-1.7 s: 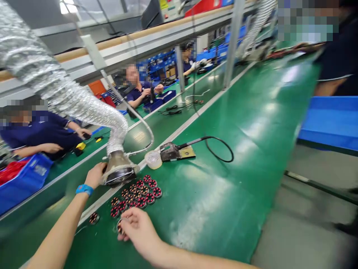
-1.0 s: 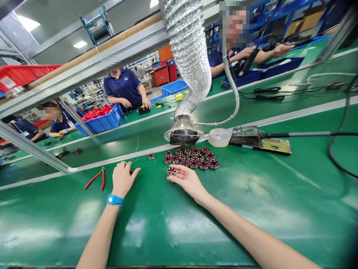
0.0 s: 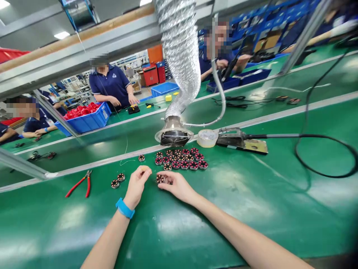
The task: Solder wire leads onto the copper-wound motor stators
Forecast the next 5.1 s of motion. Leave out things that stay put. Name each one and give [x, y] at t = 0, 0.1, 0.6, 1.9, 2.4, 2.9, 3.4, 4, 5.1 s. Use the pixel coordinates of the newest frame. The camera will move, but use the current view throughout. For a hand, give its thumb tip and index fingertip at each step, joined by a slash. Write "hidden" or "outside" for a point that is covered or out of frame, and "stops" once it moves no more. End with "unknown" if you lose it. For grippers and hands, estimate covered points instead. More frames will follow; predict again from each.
copper-wound motor stator: [161, 179] [161, 178] [159, 181] [173, 182] [184, 177] stops
copper-wound motor stator: [121, 178] [121, 178] [121, 178] [121, 178] [125, 176] [154, 182] [150, 181] [156, 184] [162, 188]
left hand: [151, 171]/[151, 175] [151, 172]/[152, 174] [156, 177]/[154, 181] [128, 168]/[126, 170] [129, 177]/[129, 175] [161, 187]/[157, 171] [161, 185]/[154, 171] [156, 181]/[160, 177] [159, 182]/[157, 186]
right hand: [158, 186]/[155, 176] [158, 185]/[156, 175] [158, 187]/[156, 178] [175, 188]/[171, 184] [187, 179]/[181, 175] [159, 181]/[155, 175] [160, 180]/[153, 178] [162, 175]/[161, 188] [157, 184]/[164, 196]

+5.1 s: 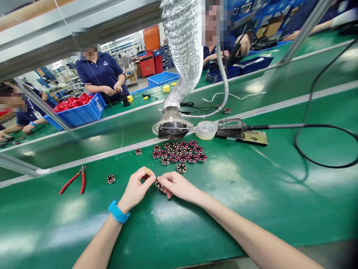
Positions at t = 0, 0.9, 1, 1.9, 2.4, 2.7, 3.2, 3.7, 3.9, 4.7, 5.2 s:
copper-wound motor stator: [160, 185] [161, 182] [161, 181] [161, 181] [160, 185] [163, 175] [162, 177] [161, 176] [161, 177] [158, 176] [167, 171]
left hand: [157, 176]/[155, 181] [158, 176]/[156, 180] [157, 175]/[155, 180] [149, 171]/[149, 177] [152, 172]/[150, 177] [159, 178]/[156, 180] [154, 172]/[153, 179] [158, 176]/[156, 180] [152, 173]/[151, 179] [163, 181]/[161, 174] [171, 176]/[163, 172]
right hand: [154, 179]/[162, 190] [156, 175]/[162, 187] [156, 175]/[162, 187] [155, 175]/[162, 189] [154, 177]/[163, 191] [158, 168]/[162, 182] [157, 170]/[162, 184] [157, 170]/[162, 182] [157, 171]/[162, 182] [175, 152]/[174, 166] [188, 145]/[188, 158]

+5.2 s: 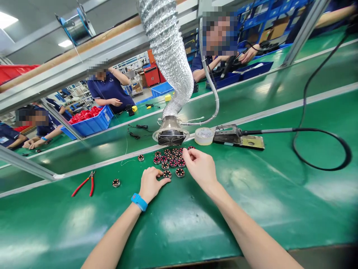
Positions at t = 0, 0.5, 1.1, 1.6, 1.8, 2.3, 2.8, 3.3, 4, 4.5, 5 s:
copper-wound motor stator: [141, 158] [141, 158] [140, 158] [154, 178] [156, 180] [156, 179] [158, 183] [158, 178] [158, 176] [154, 183] [154, 179]
left hand: [171, 180]/[164, 177] [172, 177]/[166, 174] [146, 156]/[140, 157] [157, 180]/[157, 172] [162, 185]/[162, 174] [155, 178]/[156, 182] [151, 175]/[151, 180] [157, 178]/[155, 182] [156, 179]/[155, 184] [155, 176]/[155, 181] [161, 186]/[159, 173]
right hand: [183, 150]/[184, 162] [183, 176]/[184, 178] [178, 185]/[184, 187] [158, 178]/[157, 174] [156, 178]/[157, 181] [157, 177]/[159, 180] [157, 181]/[160, 185] [157, 175]/[160, 180] [158, 173]/[161, 179] [155, 179]/[161, 187] [157, 173]/[160, 182]

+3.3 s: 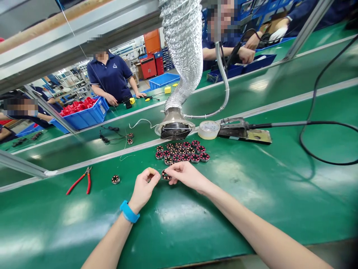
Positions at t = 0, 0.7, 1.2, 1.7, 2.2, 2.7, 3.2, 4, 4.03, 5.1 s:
copper-wound motor stator: [166, 175] [167, 173] [164, 182] [164, 177] [155, 170] [164, 164] [164, 164] hidden hidden hidden
copper-wound motor stator: [115, 179] [115, 179] [115, 179] [115, 179] [115, 179] [115, 179] [114, 181] [164, 172] [163, 173] [160, 174]
left hand: [162, 174]/[159, 179] [162, 176]/[160, 181] [160, 173]/[159, 178] [166, 183]/[163, 169] [156, 174]/[153, 167] [161, 167]/[157, 161] [121, 179]/[115, 173] [163, 178]/[168, 165] [163, 177]/[168, 165] [157, 171]/[156, 175]
right hand: [162, 171]/[164, 176] [163, 169]/[165, 175] [160, 176]/[165, 183] [163, 170]/[164, 178] [180, 152]/[177, 155] [190, 148]/[189, 149] [177, 158]/[178, 161] [164, 166]/[159, 168] [164, 167]/[159, 169] [162, 171]/[161, 169]

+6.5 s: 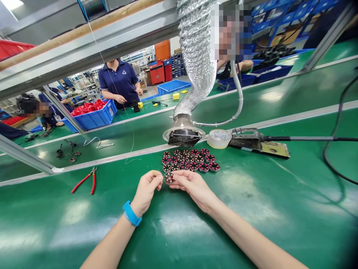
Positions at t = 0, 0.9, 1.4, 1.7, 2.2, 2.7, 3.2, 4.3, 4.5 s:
left hand: [164, 175]/[162, 179] [160, 172]/[160, 174] [165, 177]/[164, 181] [164, 176]/[164, 180] [166, 177]/[163, 182] [163, 175]/[161, 179] [169, 181]/[165, 180] [169, 178]/[167, 182] [167, 177]/[165, 183]

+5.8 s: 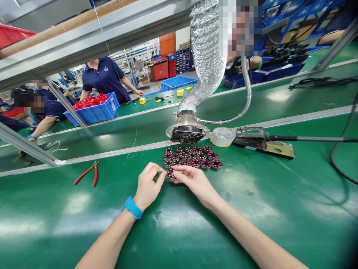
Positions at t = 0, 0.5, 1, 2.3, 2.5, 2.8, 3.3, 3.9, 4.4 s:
copper-wound motor stator: [171, 173] [172, 172] [172, 173] [171, 179] [171, 177] [171, 177] [172, 174] [168, 173] [159, 164]
left hand: [165, 172]/[165, 176] [169, 176]/[167, 169] [165, 175]/[166, 173] [164, 170]/[163, 175] [165, 169]/[164, 177] [167, 170]/[166, 179] [170, 174]/[168, 178] [173, 179]/[169, 167] [165, 170]/[160, 162]
right hand: [173, 173]/[170, 168] [174, 171]/[172, 167] [174, 172]/[172, 168] [172, 176]/[170, 173] [172, 175]/[171, 171] [172, 175]/[171, 171] [174, 172]/[173, 170] [174, 170]/[170, 167] [177, 160]/[175, 162]

